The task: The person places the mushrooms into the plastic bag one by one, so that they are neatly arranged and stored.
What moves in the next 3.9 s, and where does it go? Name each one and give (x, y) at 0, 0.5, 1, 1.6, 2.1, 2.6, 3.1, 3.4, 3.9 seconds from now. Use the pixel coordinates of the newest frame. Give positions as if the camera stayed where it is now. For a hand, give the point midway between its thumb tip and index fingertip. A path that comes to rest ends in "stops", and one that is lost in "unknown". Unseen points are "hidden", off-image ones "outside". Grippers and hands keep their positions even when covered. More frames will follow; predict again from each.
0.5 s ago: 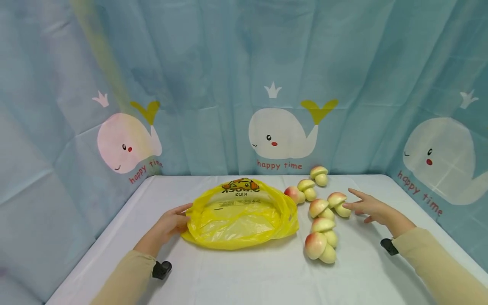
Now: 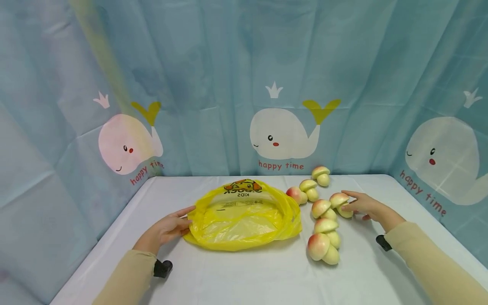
cream toy mushroom with red-tipped cap: (342, 204) (342, 199) (340, 188) (319, 178) (296, 178) (274, 181) (259, 185) (249, 187) (232, 198)
right hand: (340, 200) (342, 196) (337, 186) (315, 178) (292, 179) (271, 181) (255, 188) (245, 192) (227, 202)

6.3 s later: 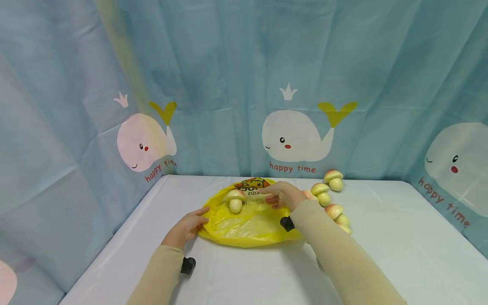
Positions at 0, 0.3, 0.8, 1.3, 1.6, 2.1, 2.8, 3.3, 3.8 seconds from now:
right hand: (258, 192) (269, 186) (294, 178) (312, 181) (319, 185) (327, 185) (328, 205) (329, 210) (333, 205)

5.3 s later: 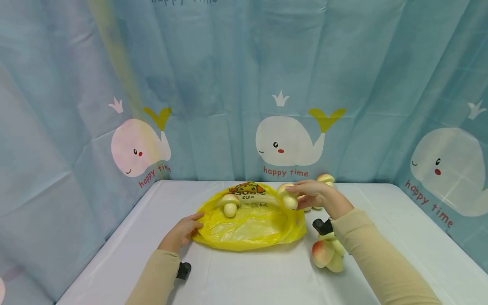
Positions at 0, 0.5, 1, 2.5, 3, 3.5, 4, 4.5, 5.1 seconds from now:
cream toy mushroom with red-tipped cap: (288, 196) (273, 198) (257, 202) (250, 204) stops
right hand: (283, 190) (266, 193) (254, 198) (251, 201) (252, 201) (250, 201) (253, 200) (260, 197) (276, 193)

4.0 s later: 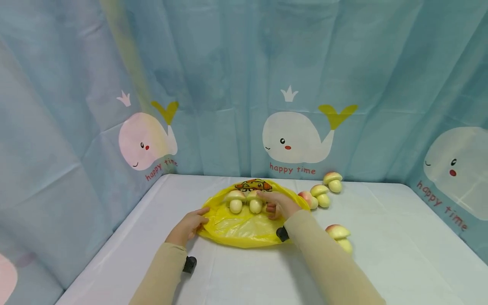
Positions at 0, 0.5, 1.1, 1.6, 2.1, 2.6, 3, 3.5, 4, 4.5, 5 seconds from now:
cream toy mushroom with red-tipped cap: (340, 236) (340, 236) (340, 236) (340, 236) (340, 236) (340, 236) (340, 236) (340, 236) (340, 236) (338, 230) (331, 204)
right hand: (259, 197) (266, 194) (282, 190) (298, 196) (312, 205) (321, 214) (327, 223) (332, 230) (334, 234) (332, 227) (327, 198)

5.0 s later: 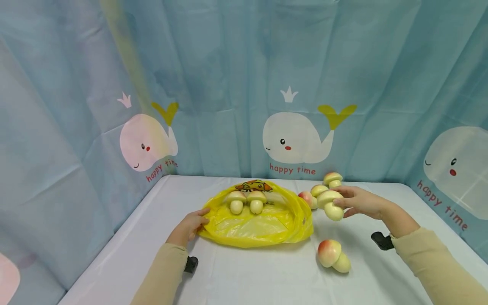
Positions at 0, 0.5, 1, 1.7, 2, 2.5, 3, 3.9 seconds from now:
cream toy mushroom with red-tipped cap: (331, 204) (320, 184) (303, 180) (275, 193) (274, 200) stops
right hand: (327, 198) (316, 180) (298, 179) (272, 194) (270, 201) (273, 204) (276, 206) (273, 210)

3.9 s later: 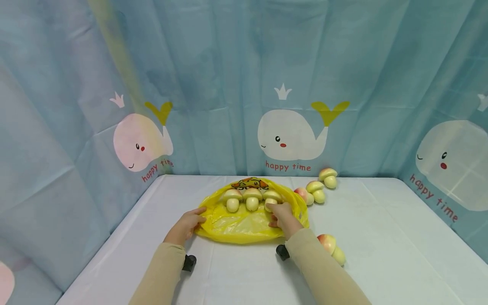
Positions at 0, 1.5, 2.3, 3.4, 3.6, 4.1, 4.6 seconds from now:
cream toy mushroom with red-tipped cap: (330, 248) (330, 248) (330, 248) (321, 245) (310, 235) (278, 200) (249, 203)
right hand: (269, 207) (286, 198) (310, 235) (309, 247) (298, 233) (272, 191) (247, 195)

